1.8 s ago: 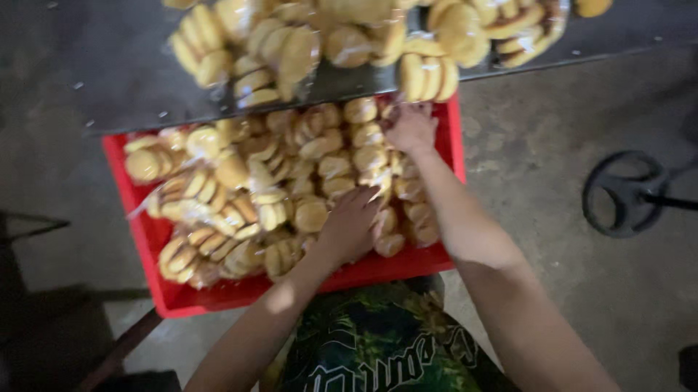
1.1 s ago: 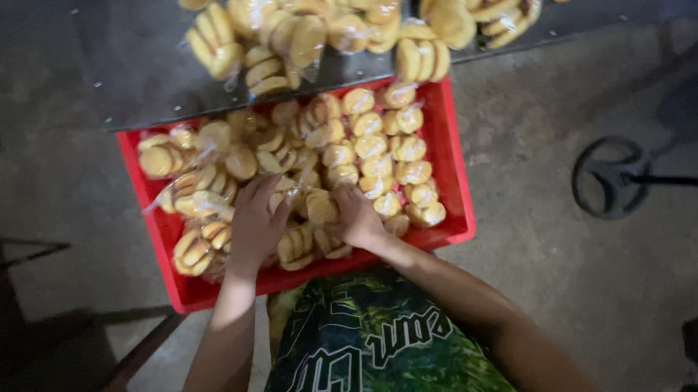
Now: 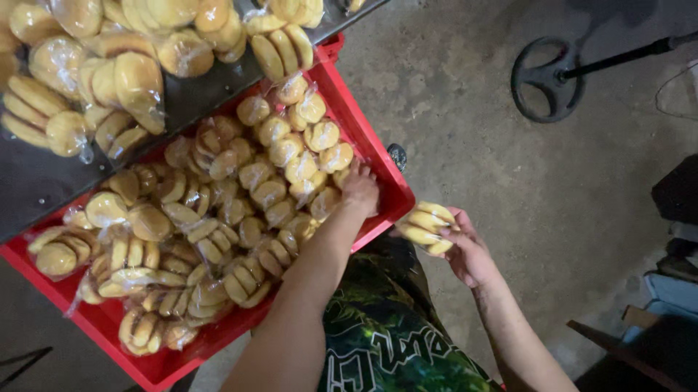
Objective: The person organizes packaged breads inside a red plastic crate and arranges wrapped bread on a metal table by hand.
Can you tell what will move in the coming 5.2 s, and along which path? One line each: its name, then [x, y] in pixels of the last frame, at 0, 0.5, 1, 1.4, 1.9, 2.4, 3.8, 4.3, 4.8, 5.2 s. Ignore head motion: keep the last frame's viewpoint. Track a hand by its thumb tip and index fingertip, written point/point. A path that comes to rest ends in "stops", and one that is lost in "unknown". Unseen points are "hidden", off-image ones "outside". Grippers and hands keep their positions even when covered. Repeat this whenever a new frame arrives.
wrapped pack of small round breads: [428, 228] [373, 173] [358, 174] [375, 180] [393, 186] stops
wrapped pack of small round breads: [213, 240] [213, 240] [213, 240] [213, 240] [213, 226] [342, 214] [347, 155] [370, 161] [396, 168] [396, 168]
wrapped pack of small round breads: hidden hidden hidden hidden [291, 243] [291, 243] [291, 243] [313, 246] [400, 222] [416, 236]
left hand: [376, 196]/[372, 185] [365, 203]/[362, 175] [356, 205]/[346, 191] [354, 203]/[351, 187] [222, 233]/[186, 217] [329, 208]/[325, 195] [331, 176]/[326, 138] [324, 266]/[307, 235] [382, 195]/[373, 191] [395, 176]/[389, 149]
right hand: [443, 230]/[441, 214] [378, 194]/[384, 165] [366, 175]/[368, 168] [365, 176]/[366, 164] [319, 220]/[315, 203] [332, 242]/[320, 199] [346, 177]/[344, 150] [342, 176]/[338, 151] [400, 240]/[407, 204] [433, 247]/[430, 217]

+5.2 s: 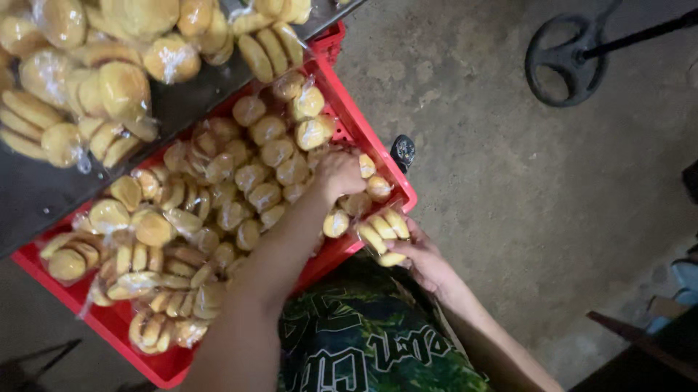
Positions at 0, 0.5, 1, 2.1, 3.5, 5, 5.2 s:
wrapped pack of small round breads: [384, 235] [342, 226] hidden [335, 128] stops
wrapped pack of small round breads: [203, 269] [203, 269] [203, 269] [203, 269] [328, 224] [302, 88] [298, 92]
left hand: [358, 175]/[353, 147] [304, 143]/[295, 126] [288, 143]/[279, 117] [187, 217]/[149, 205] [308, 228]/[305, 216] [315, 103]/[298, 69] [309, 109]/[287, 77]
right hand: [388, 248]/[389, 216] [354, 239]/[357, 205] [282, 135]/[276, 121] [307, 224]/[295, 211] [332, 232]/[329, 206] [351, 191]/[350, 182] [349, 187]/[349, 179]

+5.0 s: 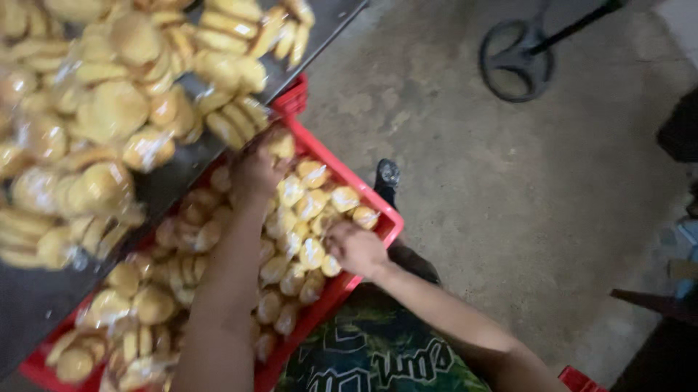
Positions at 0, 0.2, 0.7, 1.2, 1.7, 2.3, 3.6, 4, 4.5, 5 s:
wrapped pack of small round breads: [278, 145] [276, 146] [280, 154] [299, 152] [299, 152] [299, 152] hidden hidden hidden hidden
wrapped pack of small round breads: [188, 274] [188, 274] [188, 274] [188, 274] [188, 274] [187, 310] [300, 298] [372, 360] [385, 382] [357, 315]
left hand: [290, 161]/[271, 131] [286, 163]/[262, 136] [291, 158]/[266, 124] [269, 253]/[245, 233] outside/[141, 390] outside [272, 351]/[258, 332] [317, 323]/[311, 297] [330, 291]/[339, 263] [335, 347]/[334, 317]
right hand: [331, 247]/[330, 237] [328, 243]/[328, 234] [332, 246]/[328, 233] [328, 247]/[328, 231] [277, 213]/[291, 178] [205, 327]/[170, 314] [310, 287]/[311, 251] [376, 334]/[375, 308] [380, 351]/[380, 338] [343, 288]/[359, 277]

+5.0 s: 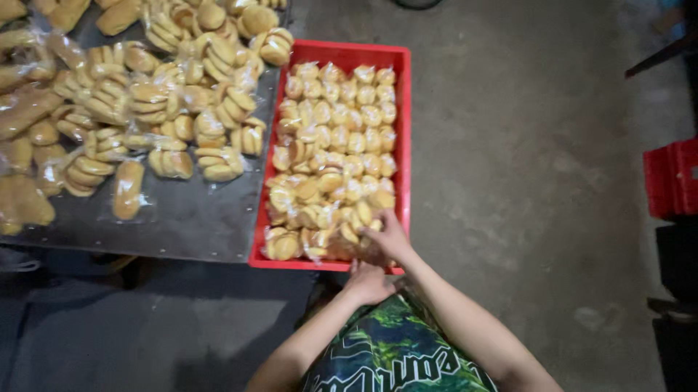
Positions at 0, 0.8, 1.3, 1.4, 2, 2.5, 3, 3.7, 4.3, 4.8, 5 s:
wrapped pack of small round breads: [358, 223] [333, 202] [327, 202] [344, 205] [344, 205] [344, 205] [344, 205] [344, 205] [344, 205] [344, 205] hidden
wrapped pack of small round breads: [282, 244] [282, 244] [282, 244] [282, 244] [282, 244] [282, 244] [271, 223] [293, 220] [283, 207] [297, 229] [300, 232]
left hand: [393, 284]/[382, 264] [317, 209]/[307, 180] [333, 215]/[322, 189] [337, 236]/[325, 206] [319, 239]/[304, 207] [313, 213]/[315, 222] [293, 242]/[282, 212] [306, 228]/[293, 219] [296, 229]/[267, 199] [293, 223]/[280, 209] [307, 226]/[290, 216]
right hand: [364, 230]/[375, 217] [345, 238]/[348, 216] [345, 236]/[353, 216] [351, 231]/[355, 216] [338, 241]/[333, 218] [327, 243]/[322, 212] [320, 251]/[317, 234] [366, 201]/[374, 185] [286, 211]/[304, 199] [314, 242]/[308, 219] [320, 245]/[313, 220]

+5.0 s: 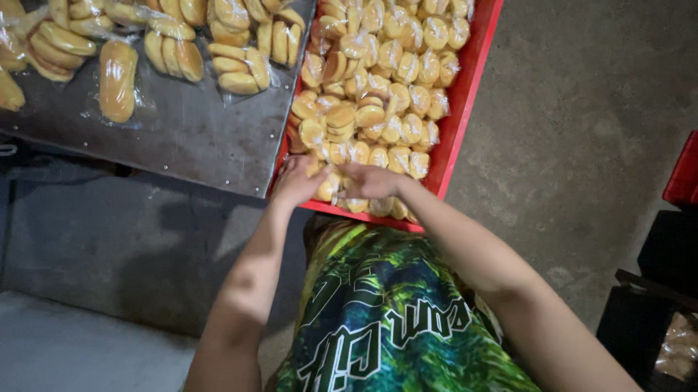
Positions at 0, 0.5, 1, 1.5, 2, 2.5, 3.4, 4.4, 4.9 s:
wrapped pack of small round breads: [312, 133] [312, 133] [312, 133] [283, 131] [264, 158] [263, 181] [280, 173] hidden hidden
wrapped pack of small round breads: [340, 121] [340, 121] [340, 121] [340, 121] [340, 121] [340, 121] [340, 121] [335, 126] [324, 125]
left hand: [327, 172]/[309, 154] [336, 187]/[319, 168] [343, 195]/[317, 162] [341, 200]/[318, 169] [344, 197]/[316, 174] [334, 201]/[317, 177] [361, 177]/[354, 156] [306, 134]/[303, 122] [308, 143]/[317, 115]
right hand: [342, 200]/[336, 167] [346, 204]/[352, 178] [341, 199]/[345, 169] [311, 147]/[306, 109] [279, 164]/[294, 138] [280, 167]/[290, 153] [373, 186]/[378, 167] [340, 120]/[347, 115] [315, 138]/[330, 128]

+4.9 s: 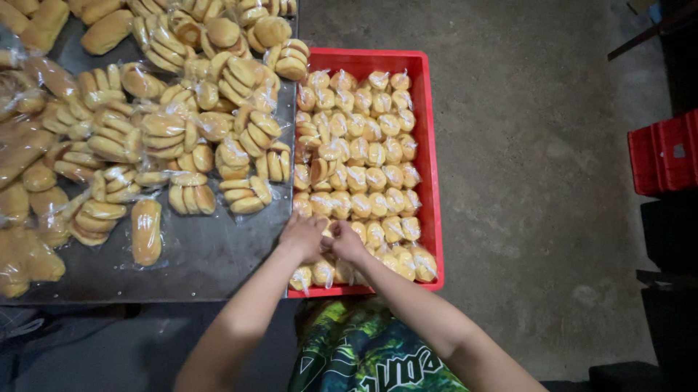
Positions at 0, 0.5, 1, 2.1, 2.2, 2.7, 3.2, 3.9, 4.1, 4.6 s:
wrapped pack of small round breads: [328, 232] hidden hidden [234, 237] [236, 237] [295, 249] [372, 206] [336, 228] [345, 225] [331, 221]
left hand: [318, 248]/[320, 222] [322, 238]/[319, 214] [325, 251]/[318, 221] [250, 246]/[224, 215] [253, 247]/[227, 219] [285, 245]/[293, 228] [332, 177]/[334, 163] [324, 239]/[324, 204] [339, 243]/[339, 211] [323, 183]/[329, 162]
right hand: [322, 241]/[333, 227] [379, 235]/[376, 231] [387, 235]/[389, 222] [348, 203]/[349, 192] [349, 215]/[354, 203] [311, 250]/[298, 227] [384, 210]/[378, 198] [337, 234]/[353, 210] [353, 230]/[360, 216] [327, 229]/[350, 214]

